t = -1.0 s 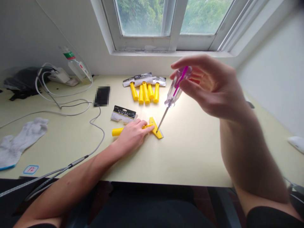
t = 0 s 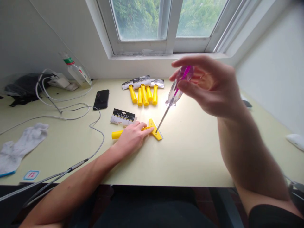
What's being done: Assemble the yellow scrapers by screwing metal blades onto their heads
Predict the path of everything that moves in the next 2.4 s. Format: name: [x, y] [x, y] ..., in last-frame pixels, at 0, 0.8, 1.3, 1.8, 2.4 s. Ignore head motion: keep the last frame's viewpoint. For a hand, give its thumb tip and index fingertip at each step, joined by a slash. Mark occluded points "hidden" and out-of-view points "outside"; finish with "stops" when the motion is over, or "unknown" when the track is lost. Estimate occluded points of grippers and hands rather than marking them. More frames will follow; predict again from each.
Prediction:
purple and clear handled screwdriver: [172, 101] [191, 127] stops
metal scraper blade: [160, 131] [160, 131] [160, 123] [166, 122] hidden
left hand: [146, 133]/[154, 128] [144, 131]/[153, 126] [143, 128]/[152, 123] stops
right hand: [180, 83]/[173, 65] [168, 116]/[160, 102] [165, 137]/[144, 112] [170, 133]/[155, 109] [165, 136]/[145, 108]

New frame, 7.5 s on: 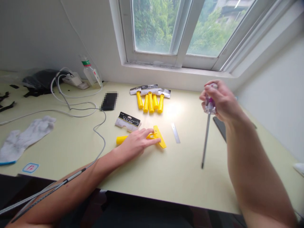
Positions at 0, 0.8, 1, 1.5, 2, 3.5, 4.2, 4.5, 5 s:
purple and clear handled screwdriver: [209, 115] [187, 109] [184, 109] [185, 109] hidden [183, 111] [176, 111] [178, 113] [184, 107]
small metal screw: hidden [155, 132] [155, 133] [155, 132] hidden [157, 133] [160, 133] [161, 133] [160, 128]
right hand: [203, 89]/[203, 88] [199, 90]/[202, 84] [196, 90]/[198, 82] [198, 90]/[200, 82] unknown

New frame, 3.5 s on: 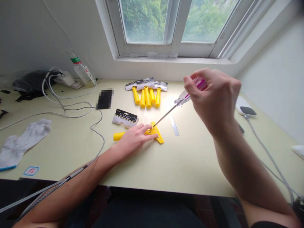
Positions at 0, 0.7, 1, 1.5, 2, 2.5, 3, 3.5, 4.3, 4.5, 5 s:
purple and clear handled screwdriver: [180, 102] [172, 103] [175, 104] [181, 98] [183, 103] [188, 100] [184, 101] [183, 102] [180, 104] [180, 105] [186, 101]
small metal screw: [153, 127] [158, 127] [159, 127] [157, 122] [157, 134] [161, 133] [158, 134] [157, 135] [155, 134] [155, 134] [157, 132]
right hand: [188, 79]/[187, 81] [182, 93]/[177, 77] [184, 90]/[180, 81] [190, 83]/[189, 78] [187, 85]/[186, 79] [194, 80]/[194, 79] [191, 80]/[191, 78] [191, 81]/[190, 77] [191, 83]/[191, 80] [189, 83]/[190, 81] [199, 77]/[198, 71]

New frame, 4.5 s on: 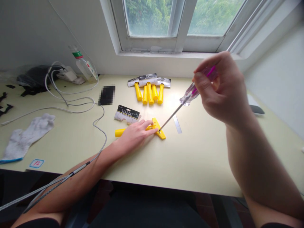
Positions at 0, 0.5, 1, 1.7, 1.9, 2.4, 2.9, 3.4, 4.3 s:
purple and clear handled screwdriver: [185, 101] [192, 97] [213, 85] [247, 81] [254, 81] [195, 101] [182, 103] [180, 110] [175, 106]
small metal screw: [160, 130] [161, 128] [171, 120] [196, 116] [199, 126] stops
left hand: [148, 131]/[158, 129] [148, 132]/[158, 130] [156, 130]/[162, 120] [185, 123]/[184, 125] [187, 121]/[184, 122] [154, 131]/[161, 129] [153, 131]/[159, 132] stops
right hand: [196, 77]/[197, 75] [208, 70]/[207, 63] [236, 55]/[235, 49] [291, 43]/[287, 32] [301, 41]/[294, 30] [206, 77]/[207, 70] [191, 84]/[191, 78] [191, 100]/[186, 82] [190, 92]/[186, 74]

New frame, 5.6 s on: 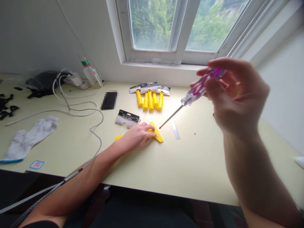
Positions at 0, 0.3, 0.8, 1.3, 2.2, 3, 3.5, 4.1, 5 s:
purple and clear handled screwdriver: [187, 101] [206, 96] [174, 119] [183, 133] [164, 120] [164, 119] [234, 127] [215, 121] [245, 122]
yellow scraper body: [148, 132] [149, 129] [148, 124] [148, 122] [147, 121] [148, 122] [148, 123] [148, 123] [216, 137]
small metal screw: hidden hidden [157, 127] [158, 126] [155, 124] [157, 122] [191, 127] [192, 130] [192, 130]
left hand: [151, 135]/[158, 136] [150, 131]/[158, 132] [147, 129]/[156, 127] [147, 128]/[156, 126] [148, 127]/[155, 125] [148, 128]/[155, 126] [148, 129]/[155, 127] [149, 128]/[154, 125] [159, 140]/[158, 124]
right hand: [204, 83]/[208, 67] [229, 71]/[234, 59] [166, 126]/[168, 123] [158, 128]/[157, 123] [155, 126]/[155, 122] [158, 121]/[159, 123] [194, 127]/[193, 124] [180, 118]/[185, 120] [212, 117]/[213, 118]

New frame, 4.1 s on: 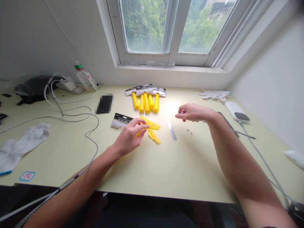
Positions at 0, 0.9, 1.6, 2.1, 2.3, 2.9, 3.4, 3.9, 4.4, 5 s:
purple and clear handled screwdriver: [209, 120] [237, 120] [203, 120] [171, 132] [171, 130] [173, 128] [172, 129] [182, 125] [193, 141] [188, 141]
yellow scraper body: [143, 126] [211, 136] [211, 128] stops
yellow clamp plate: [153, 136] [154, 136] [149, 130] [142, 137] [143, 137] [144, 136] [144, 136] [144, 136] [144, 136] [144, 132]
left hand: [145, 130]/[150, 127] [156, 142]/[155, 125] [152, 141]/[153, 117] [145, 147]/[149, 124] [145, 147]/[150, 124] [138, 122]/[139, 115] [139, 124]/[139, 119] [146, 132]/[148, 121] [148, 130]/[147, 120] [146, 135]/[145, 131]
right hand: [176, 118]/[181, 120] [207, 116]/[207, 117] [177, 121]/[175, 117] [154, 139]/[149, 133] [154, 136]/[151, 133] [155, 133]/[150, 130] [153, 131]/[151, 131] [163, 124]/[159, 125] [163, 139]/[157, 137] [162, 142]/[157, 137]

